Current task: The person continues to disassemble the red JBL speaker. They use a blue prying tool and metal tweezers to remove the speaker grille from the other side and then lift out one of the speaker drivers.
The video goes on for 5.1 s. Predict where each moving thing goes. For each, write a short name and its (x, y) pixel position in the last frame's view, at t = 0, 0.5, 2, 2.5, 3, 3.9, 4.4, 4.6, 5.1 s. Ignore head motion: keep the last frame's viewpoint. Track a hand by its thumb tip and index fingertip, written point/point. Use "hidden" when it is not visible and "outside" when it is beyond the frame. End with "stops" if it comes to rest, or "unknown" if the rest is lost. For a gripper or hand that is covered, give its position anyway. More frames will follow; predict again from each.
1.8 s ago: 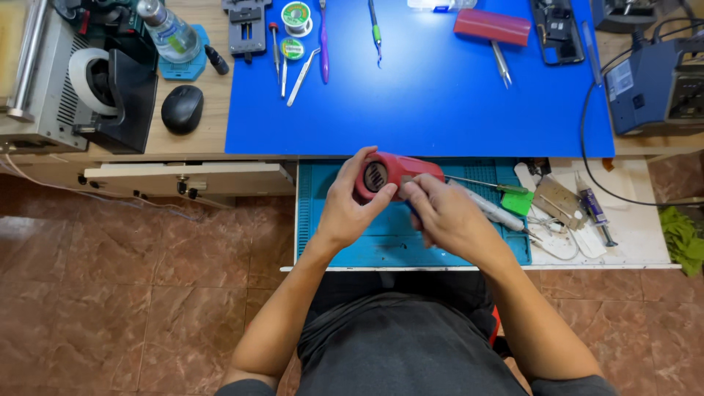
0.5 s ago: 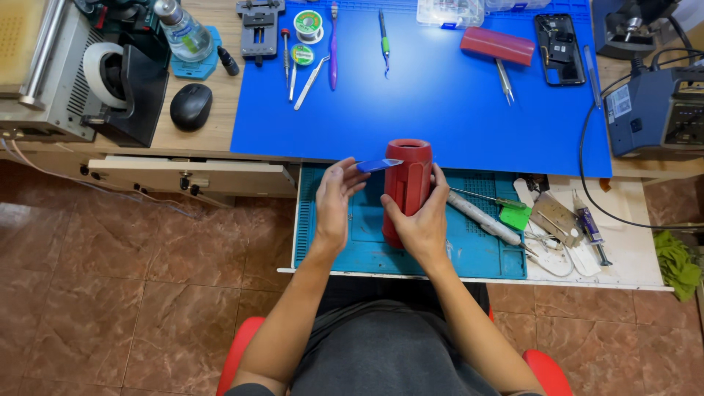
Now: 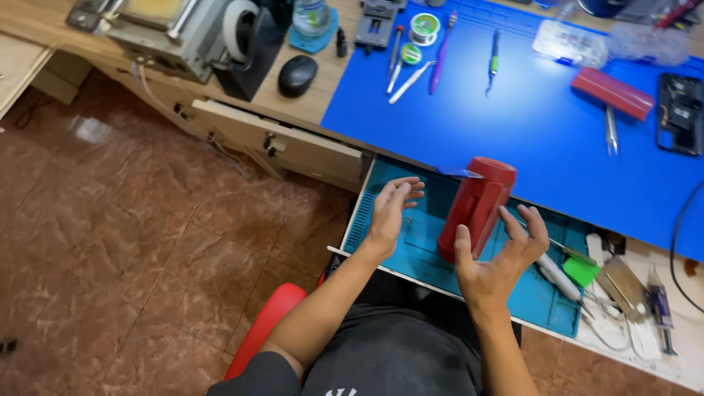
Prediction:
white drawer with cardboard dividers: (277, 143) (286, 135) (255, 175) (250, 189) (235, 188) (252, 191) stops
thin metal spudger: hidden hidden hidden hidden hidden hidden (298, 176) (283, 168) (276, 165)
left hand: (405, 185)/(416, 181) (398, 160)/(393, 153) (315, 264)/(304, 258) (308, 291)/(300, 284) (268, 273)/(268, 259) (257, 285)/(255, 259) (266, 162)/(271, 156) (251, 168)/(271, 148) (251, 156)/(255, 154)
right hand: (465, 225)/(503, 208) (475, 213)/(501, 201) (289, 198)/(295, 196) (274, 164)/(277, 161) (268, 179)/(279, 184) (270, 176)/(273, 173) (310, 180)/(309, 173) (295, 171)/(293, 167) (285, 166)/(276, 171)

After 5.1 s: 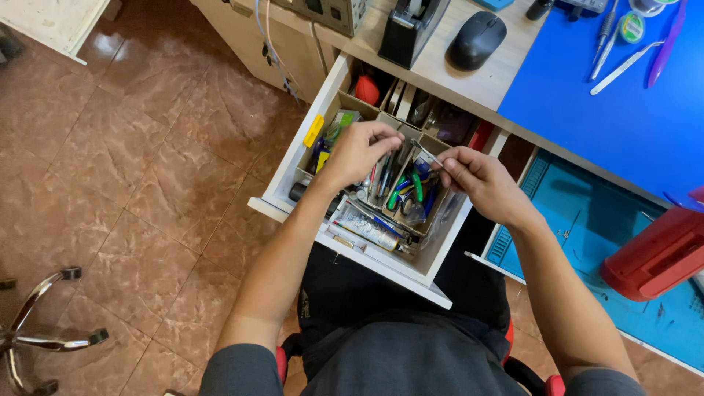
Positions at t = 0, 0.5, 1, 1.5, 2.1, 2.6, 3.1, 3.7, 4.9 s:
thin metal spudger: (433, 158) (438, 134) (427, 159) hidden hidden (447, 156) (430, 165) (435, 164) hidden
blue and yellow magnetizer block: (322, 162) (322, 162) (322, 162) (322, 162) (322, 162) (322, 162) (322, 162) (322, 162) (296, 133)
green-handled pliers: (406, 189) (406, 189) (406, 189) (412, 180) (413, 179) (422, 167) stops
left hand: (399, 143)/(402, 140) (391, 137)/(391, 130) (398, 143)/(400, 128) (400, 161)/(402, 150) (391, 163)/(395, 154) (396, 163)/(398, 156) (350, 132)/(357, 122) (312, 122)/(320, 116) (304, 147)/(295, 129)
right hand: (447, 162)/(432, 165) (451, 152)/(443, 136) (433, 172)/(434, 177) (430, 168)/(431, 172) (433, 187)/(433, 188) (459, 152)/(465, 155) (441, 166)/(441, 157) (449, 166)/(445, 160) (366, 131)/(366, 133)

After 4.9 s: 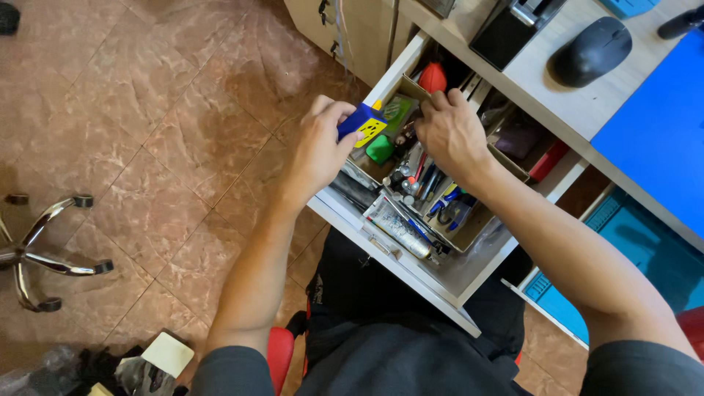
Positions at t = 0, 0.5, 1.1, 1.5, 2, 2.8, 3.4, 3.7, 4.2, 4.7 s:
thin metal spudger: hidden (419, 108) (433, 98) (442, 93) (467, 250) (482, 243) (514, 228) (505, 234) (494, 235) (393, 278)
blue and yellow magnetizer block: (363, 125) (364, 123) (368, 133) (381, 133) (406, 126) (399, 139) stops
silver glue tube: (400, 232) (400, 232) (400, 232) (400, 232) (400, 232) (407, 238) (359, 192) (336, 176) (378, 220) (407, 225)
left hand: (360, 136)/(354, 114) (362, 134)/(355, 113) (371, 144)/(366, 121) (378, 147)/(374, 125) (397, 127)/(401, 104) (391, 231)/(393, 218) (345, 184)/(357, 175) (301, 157)/(317, 150) (357, 192)/(367, 194) (378, 146)/(390, 124)
right hand: (427, 128)/(426, 129) (439, 102)/(439, 108) (434, 104)/(435, 106) (458, 94)/(463, 95) (471, 255)/(477, 249) (488, 247)/(489, 246) (532, 235)/(525, 226) (521, 239)/(516, 232) (511, 241)/(502, 231) (400, 284)/(410, 269)

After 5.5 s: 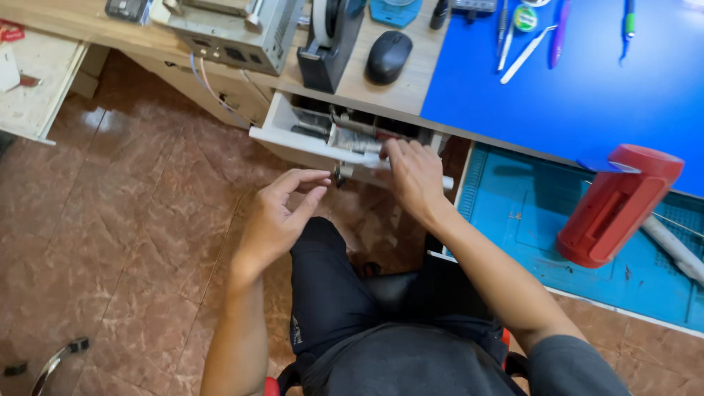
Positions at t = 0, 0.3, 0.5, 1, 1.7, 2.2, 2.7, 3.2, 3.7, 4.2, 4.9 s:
red JBL speaker: (616, 207) (616, 207) (616, 207) (616, 207) (616, 207) (616, 207) (616, 207) (594, 203) (593, 206) (600, 208) (609, 207)
blue prying tool: (606, 166) (606, 166) (606, 166) (606, 166) (606, 166) (606, 166) (606, 166) (619, 183) (617, 196) (630, 203) (648, 186)
white drawer with cardboard dividers: (352, 141) (576, 130) stops
thin metal spudger: (383, 208) (414, 166) (510, 206) (664, 191) outside outside outside outside outside outside outside
left hand: (323, 186)/(328, 173) (382, 171)/(381, 149) (436, 162)/(468, 157) (525, 164)/(537, 153) (581, 262)/(520, 172) (684, 131)/(673, 98) (679, 138)/(671, 117) (683, 176)/(658, 143) (671, 169)/(655, 146) (675, 195)/(672, 146) (683, 187)/(687, 153)
right hand: (377, 171)/(385, 156) (414, 181)/(409, 175) (491, 212)/(484, 200) (633, 215)/(630, 203) (632, 202)/(620, 154) (700, 125)/(701, 122) outside outside outside outside outside

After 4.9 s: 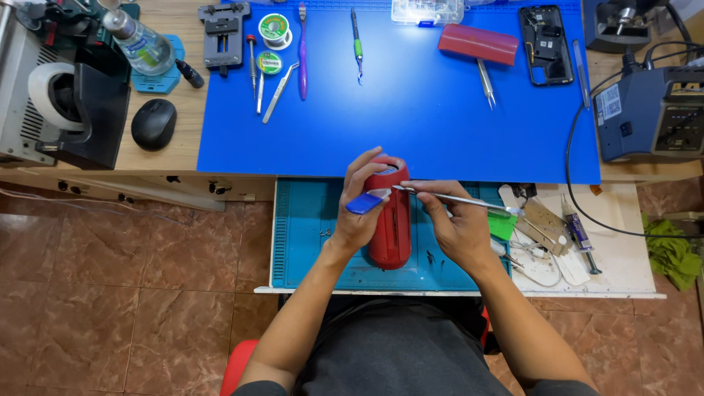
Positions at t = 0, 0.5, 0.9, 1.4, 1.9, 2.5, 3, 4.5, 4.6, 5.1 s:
red JBL speaker: (388, 215) (388, 215) (384, 212) (380, 203) (384, 208) (377, 213) (375, 207) (373, 202) (373, 201) (376, 209)
blue prying tool: (366, 201) (359, 186) (358, 184) (358, 176) (362, 180) (351, 180) (351, 177) (357, 175) stops
thin metal spudger: (460, 199) (453, 186) (452, 167) (433, 166) (454, 176) (485, 139) (470, 165) (431, 176) (430, 202) (468, 172)
left hand: (388, 196)/(386, 165) (375, 183)/(386, 167) (379, 182)/(389, 167) (382, 178)/(392, 163) (382, 180)/(391, 164) (374, 181)/(384, 169) (375, 180)/(384, 169) (383, 180)/(390, 166) stops
right hand: (417, 189)/(410, 182) (418, 185)/(411, 180) (412, 174)/(409, 172) (411, 177)/(404, 174) (418, 178)/(410, 173) (496, 128)/(476, 142) (424, 169)/(417, 163) (402, 182)/(396, 180) (403, 194)/(395, 189) (445, 162)/(435, 156)

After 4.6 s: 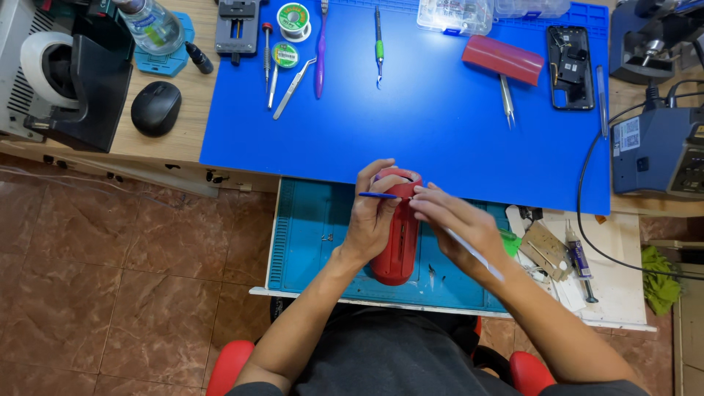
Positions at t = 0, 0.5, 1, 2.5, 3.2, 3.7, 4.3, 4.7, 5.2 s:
blue prying tool: (378, 196) (376, 194) (370, 196) (369, 197) (373, 199) (371, 193) (366, 188) (363, 183) (366, 178)
thin metal spudger: (459, 239) (496, 201) (476, 184) (468, 171) (467, 209) (467, 223) (461, 230) (448, 245) (481, 195)
right hand: (418, 215)/(411, 209) (463, 184)/(453, 176) (432, 193)/(424, 187) (429, 186)/(422, 187) (420, 209)/(417, 202) (420, 213)/(412, 205) (419, 211)/(408, 206) (414, 225)/(411, 212) (436, 191)/(425, 189)

